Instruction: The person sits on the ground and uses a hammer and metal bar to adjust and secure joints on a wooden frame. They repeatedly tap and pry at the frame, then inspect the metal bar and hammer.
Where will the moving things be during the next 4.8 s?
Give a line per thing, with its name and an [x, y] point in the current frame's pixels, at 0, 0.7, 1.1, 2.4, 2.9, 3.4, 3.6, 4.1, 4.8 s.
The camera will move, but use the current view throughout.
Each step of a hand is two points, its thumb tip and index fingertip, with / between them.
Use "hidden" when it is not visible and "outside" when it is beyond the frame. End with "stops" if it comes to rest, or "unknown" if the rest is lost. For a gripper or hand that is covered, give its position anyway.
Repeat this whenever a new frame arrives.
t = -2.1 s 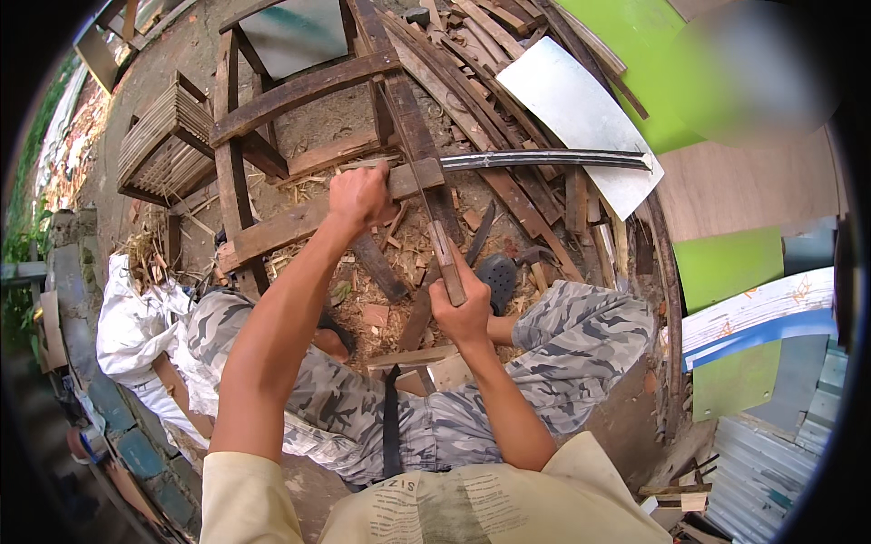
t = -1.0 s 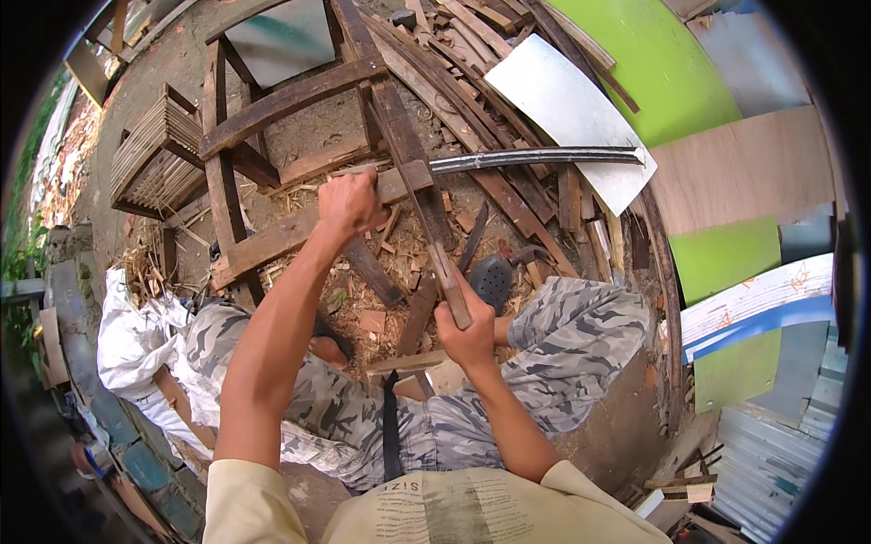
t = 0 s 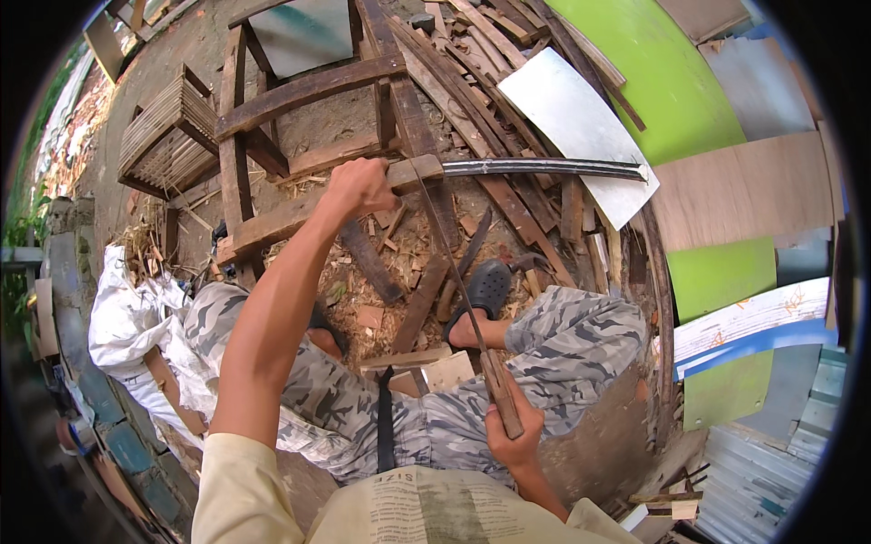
hand saw with wooden handle: [470, 310] [459, 271] [457, 270] [429, 198] [429, 187] [428, 193] [469, 297] [466, 305] [516, 254]
left hand: [386, 201]/[376, 180] [389, 201]/[370, 198] [385, 204]/[369, 201] [389, 203]/[381, 184] [388, 202]/[383, 186] [387, 197]/[383, 182] [386, 204]/[380, 188] [389, 204]/[378, 184] [403, 186]/[381, 173]
right hand: [494, 409]/[506, 367] [489, 360]/[491, 315] [486, 355]/[488, 310] [456, 289]/[464, 249] [454, 279]/[460, 239] [459, 290]/[464, 249] [496, 388]/[499, 340] [493, 399]/[502, 358] [538, 350]/[543, 318]

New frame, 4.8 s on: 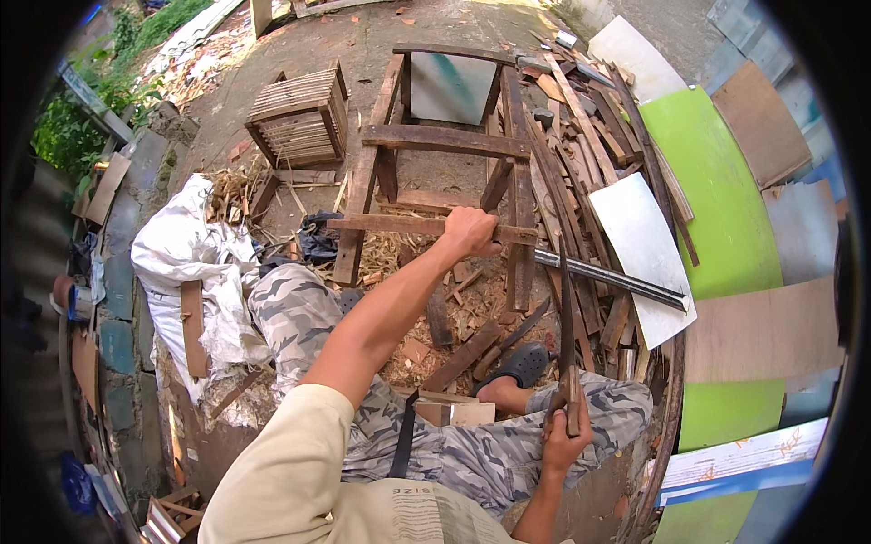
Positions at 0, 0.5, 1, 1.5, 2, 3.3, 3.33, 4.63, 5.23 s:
short wooden beam: [433, 227] [428, 231] [428, 227] [428, 238] [428, 238] [428, 249] [428, 248] [472, 274] [472, 268]
hand saw with wooden handle: [566, 333] [549, 328] [530, 326] [524, 292] [521, 280] [516, 328] [515, 310] [478, 320] [464, 332]
left hand: [494, 250]/[480, 233] [491, 252]/[478, 232] [486, 244]/[472, 229] [478, 251]/[467, 236] [477, 255]/[471, 233] [476, 270]/[470, 245] [477, 270]/[471, 244] [532, 254]/[514, 243] [510, 288]/[486, 242]
right hand: [558, 417]/[570, 393] [544, 409]/[564, 385] [531, 400]/[548, 370] [523, 362]/[541, 329] [525, 349]/[540, 317] [514, 398]/[531, 362] [511, 378]/[528, 345] [466, 355]/[480, 321] [454, 364]/[463, 342]

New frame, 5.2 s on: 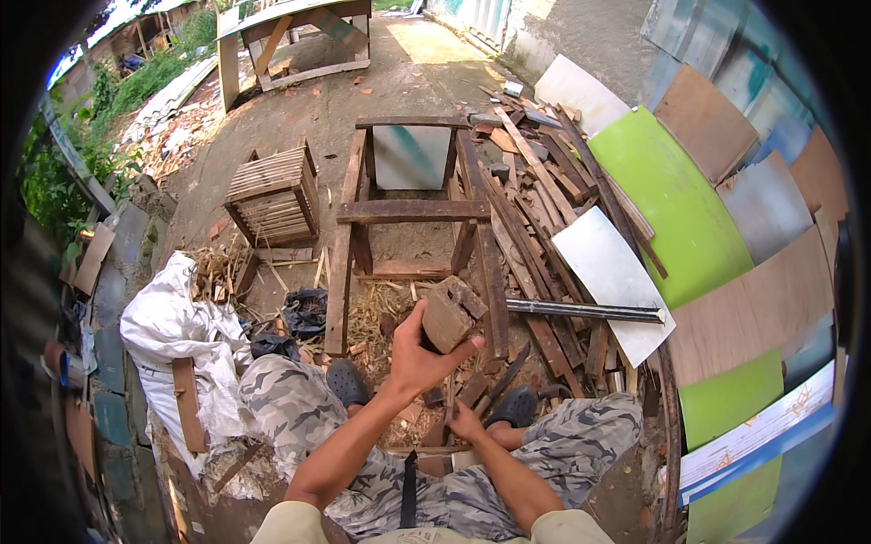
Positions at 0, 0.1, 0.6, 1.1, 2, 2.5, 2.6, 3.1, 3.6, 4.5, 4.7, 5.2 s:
short wooden beam: [445, 326] [449, 339] [444, 346] [452, 366] [405, 336] [385, 338] [388, 338] [401, 329] [418, 333] [418, 336] stops
hand saw with wooden handle: [450, 388] [447, 393] [439, 382] [431, 369] stops
machete with long dark blade: [506, 378] [506, 378] [506, 378] [505, 377] [503, 376] [503, 379] [506, 379] [520, 364] [564, 318] [420, 322] stops
left hand: [480, 339]/[454, 303] [475, 347]/[446, 315] [470, 361]/[467, 311] [484, 371]/[505, 339] [422, 336]/[407, 321] [408, 343]/[397, 325] [413, 339]/[400, 321] [413, 326]/[394, 301] [425, 341]/[410, 310] [426, 348]/[411, 317] stops
right hand: [445, 418]/[451, 396] [453, 407]/[460, 390] [520, 364]/[533, 333] [542, 368]/[558, 348] [477, 406]/[480, 414] [472, 414]/[486, 409] [470, 413]/[483, 412] [500, 388]/[507, 401] [535, 365]/[536, 368] [427, 388]/[436, 391] stops

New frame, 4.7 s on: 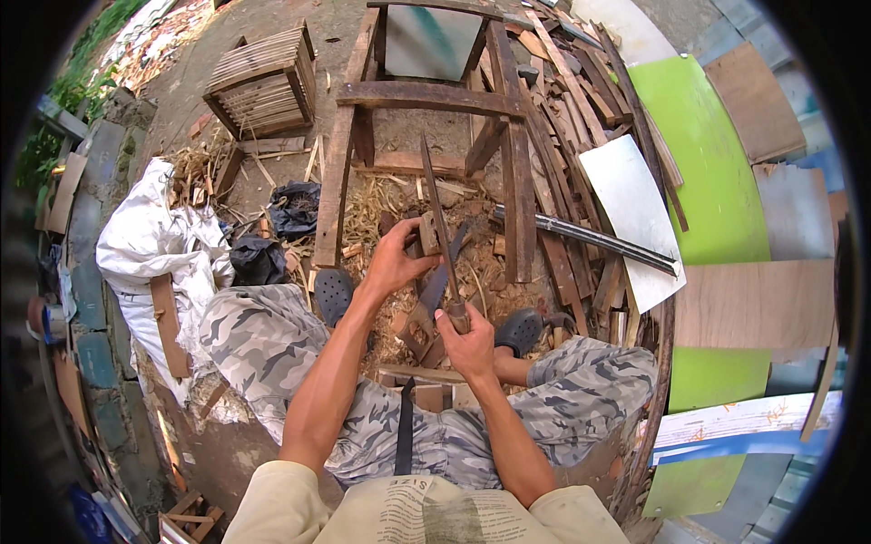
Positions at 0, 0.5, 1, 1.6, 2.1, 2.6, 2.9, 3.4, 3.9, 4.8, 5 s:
machete with long dark blade: [442, 234] [447, 237] [468, 248] [450, 269] [453, 261] [447, 267] [462, 226] [490, 236] [451, 216] [429, 242] [428, 231]
claw hammer with wooden handle: [559, 328] [559, 328] [559, 328] [559, 328] [559, 328] [559, 328] [559, 328] [557, 326] [551, 325] [520, 230] [550, 218]
left hand: [441, 261]/[428, 221] [443, 261]/[431, 224] [461, 150]/[475, 116] [536, 213]/[574, 189] [541, 235]/[581, 214] [517, 157]/[496, 76] [457, 283]/[443, 290] [464, 291]/[436, 296] [427, 275]/[404, 284] [405, 301]/[394, 295] [397, 301]/[389, 297]
right hand: [439, 312]/[447, 315] [442, 315]/[451, 316] [457, 321]/[461, 326] [441, 326]/[445, 326] [443, 328]/[449, 328] [433, 321]/[446, 317] [446, 301]/[439, 282] [542, 328]/[556, 331] [542, 339]/[544, 341] [521, 261]/[538, 227] [527, 247]/[551, 205]

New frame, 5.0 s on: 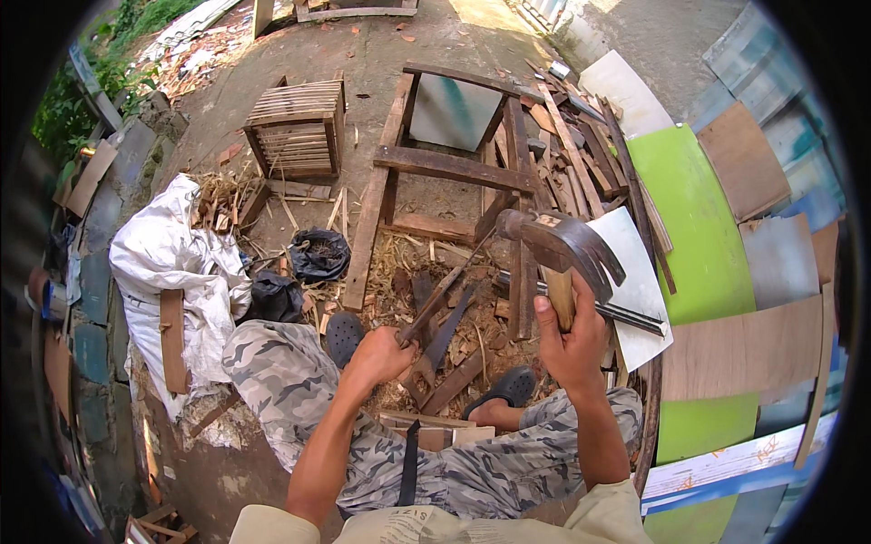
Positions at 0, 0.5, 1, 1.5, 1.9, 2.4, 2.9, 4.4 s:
machete with long dark blade: [446, 288] [444, 294] [458, 301] [459, 309] [466, 299] [465, 292] [465, 312] [462, 309]
claw hammer with wooden handle: [559, 279] [549, 276] [570, 285] [521, 305] [529, 304] [526, 300] [531, 305] [536, 286]
left hand: [414, 347]/[405, 344] [414, 349]/[408, 345] [416, 362]/[407, 358] [423, 358]/[413, 354] [430, 354]/[419, 353] [432, 357]/[418, 358] stops
right hand: [537, 303]/[557, 271] [529, 297]/[551, 259] [542, 301]/[562, 282] [516, 326]/[533, 316] [519, 323]/[534, 310] [524, 334]/[540, 329] [525, 328]/[537, 325] [531, 310]/[543, 297]

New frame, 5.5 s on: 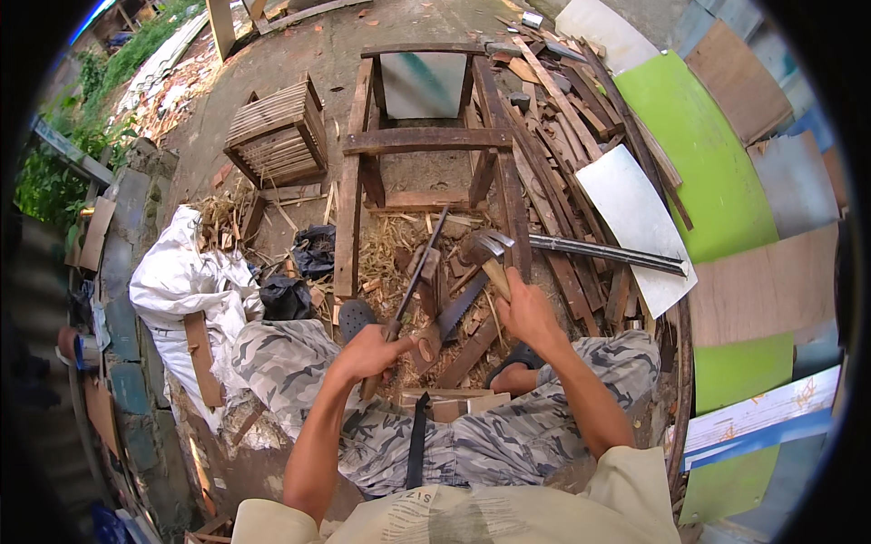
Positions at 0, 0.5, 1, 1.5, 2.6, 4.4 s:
short wooden beam: [429, 279] [429, 279] [429, 279] [429, 279] [429, 279] [453, 296]
machete with long dark blade: [416, 275] [426, 292] [434, 273] [429, 291] [436, 300] [464, 298]
claw hammer with wooden handle: [494, 268] [528, 266] [510, 274] [508, 263] [541, 284] [521, 274]
left hand: [409, 346]/[394, 360] [411, 353]/[398, 357] [425, 330]/[403, 341] [413, 339]/[391, 346] [405, 350]/[386, 357] [452, 346]/[425, 349]
right hand: [499, 299]/[509, 282] [514, 283]/[526, 280] [494, 292]/[506, 294] [493, 285]/[508, 270] [526, 301]/[537, 297] [483, 289]/[501, 288]

